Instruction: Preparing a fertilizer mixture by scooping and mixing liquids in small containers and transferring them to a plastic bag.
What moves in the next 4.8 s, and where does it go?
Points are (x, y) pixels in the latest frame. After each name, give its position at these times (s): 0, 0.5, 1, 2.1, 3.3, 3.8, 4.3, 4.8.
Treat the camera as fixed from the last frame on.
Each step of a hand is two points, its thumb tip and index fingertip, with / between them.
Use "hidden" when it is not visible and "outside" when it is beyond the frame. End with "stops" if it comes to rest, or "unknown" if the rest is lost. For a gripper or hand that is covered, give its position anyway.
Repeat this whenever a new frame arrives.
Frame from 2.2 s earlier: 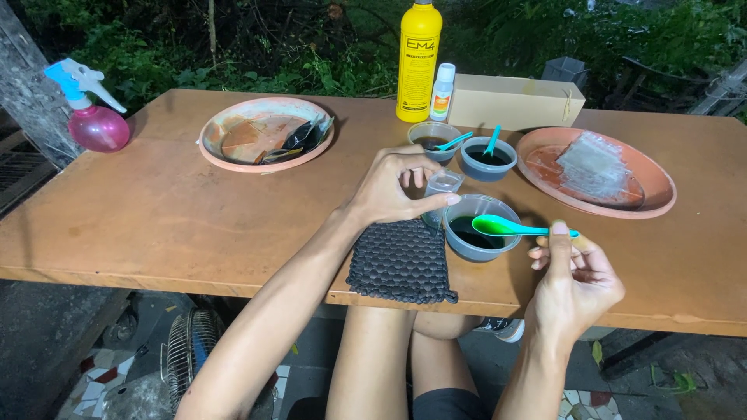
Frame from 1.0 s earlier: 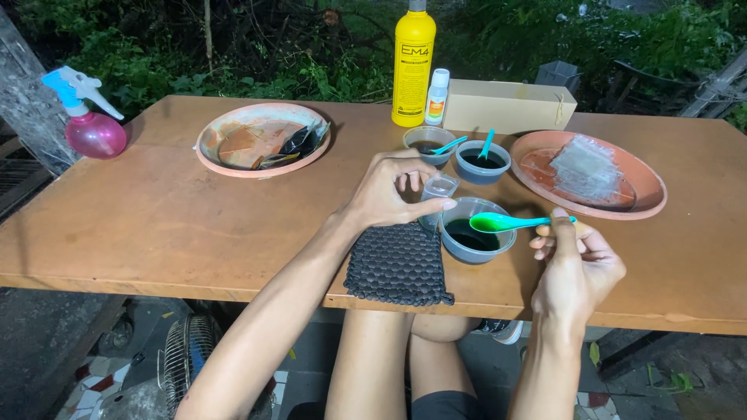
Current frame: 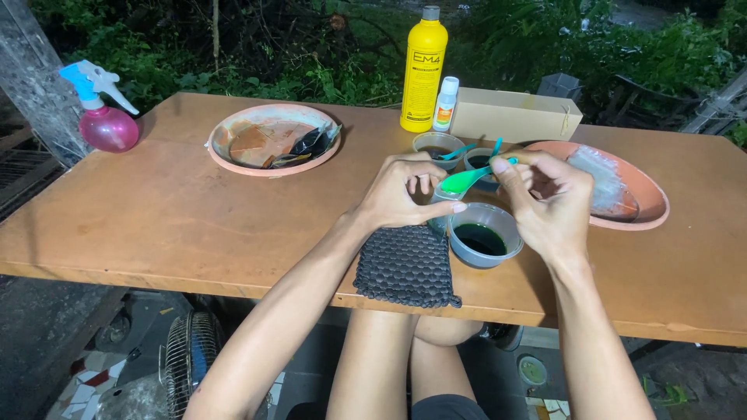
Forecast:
teal plastic soup spoon: (473, 177) (501, 151) (507, 183) (485, 209) (478, 216) stops
right hand: (495, 161)/(498, 163) (538, 106)/(527, 120) (520, 135)/(514, 152) (488, 161)/(485, 177) (479, 174)/(475, 186) (479, 170)/(478, 183) (484, 169)/(482, 179) (484, 171)/(484, 179)

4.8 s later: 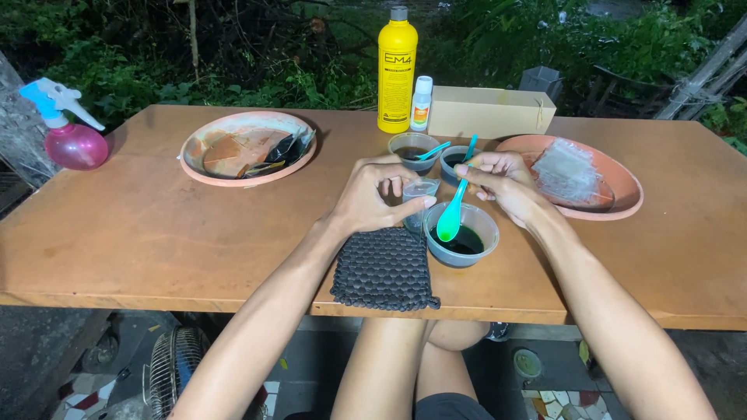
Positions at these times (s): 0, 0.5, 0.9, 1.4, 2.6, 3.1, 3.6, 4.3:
teal plastic soup spoon: (453, 211) (452, 214) (452, 221) (464, 198) (460, 156) (478, 184) (470, 199) (461, 207)
right hand: (457, 169)/(457, 177) (454, 176)/(458, 179) (450, 180)/(452, 188) (467, 158)/(466, 165) (491, 109)/(487, 137) (487, 135)/(481, 150) (472, 149)/(468, 163) (464, 159)/(467, 170)

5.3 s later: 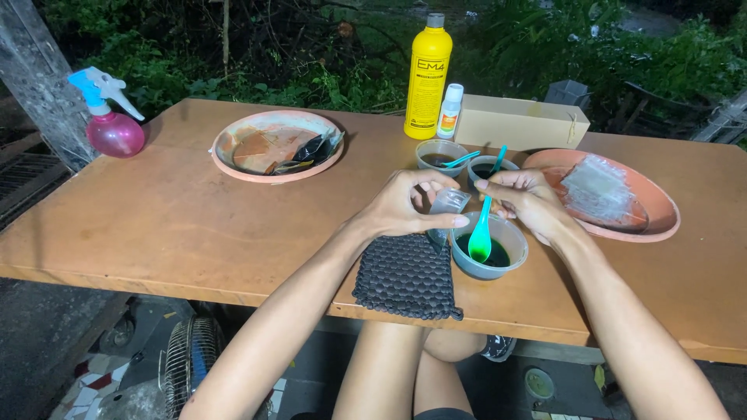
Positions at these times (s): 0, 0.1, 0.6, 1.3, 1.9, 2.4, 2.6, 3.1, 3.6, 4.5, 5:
teal plastic soup spoon: (482, 229) (484, 225) (501, 192) (462, 186) (474, 177) (504, 170) (500, 190) (485, 218) (481, 226) (497, 183) (461, 181)
left hand: (461, 222)/(459, 188) (461, 223)/(456, 194) (459, 222)/(457, 195) (460, 222)/(453, 197) (457, 218)/(441, 201) (451, 206)/(448, 205) (449, 205)/(448, 206) (449, 205)/(449, 205) (454, 217)/(449, 198) (454, 220)/(452, 197) (454, 217)/(444, 198)
right hand: (478, 183)/(478, 198) (482, 178)/(481, 193) (511, 147)/(507, 158) (495, 151)/(490, 155) (515, 139)/(504, 145) (544, 127)/(530, 143) (526, 140)/(517, 156) (490, 169)/(491, 183) (483, 180)/(483, 193) (511, 141)/(507, 155) (482, 147)/(481, 150)

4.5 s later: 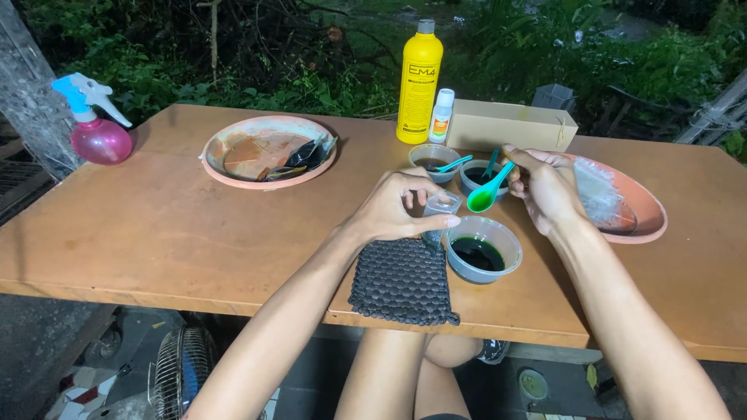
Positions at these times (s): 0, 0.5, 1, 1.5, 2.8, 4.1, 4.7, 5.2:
teal plastic soup spoon: (491, 188) (456, 186) (495, 170) (514, 196) (493, 217) (494, 213) (471, 173) (468, 179)
right hand: (504, 146)/(500, 159) (476, 152)/(475, 155) (533, 125)/(519, 144) (524, 143)/(518, 163) (496, 162)/(496, 181) (495, 167)/(493, 181) (498, 129)/(490, 147) (498, 142)/(494, 148)

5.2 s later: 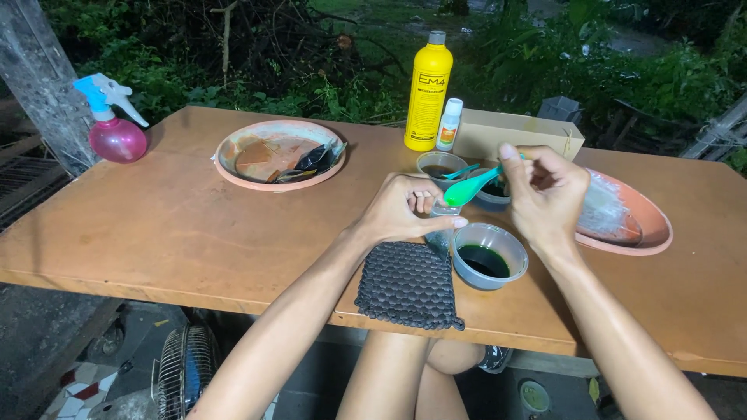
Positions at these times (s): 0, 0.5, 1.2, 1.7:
teal plastic soup spoon: (476, 184) (513, 238) (511, 251) (505, 250)
right hand: (507, 149)/(503, 155) (557, 215)/(547, 237) (526, 242)/(531, 246) (520, 238)/(519, 235)

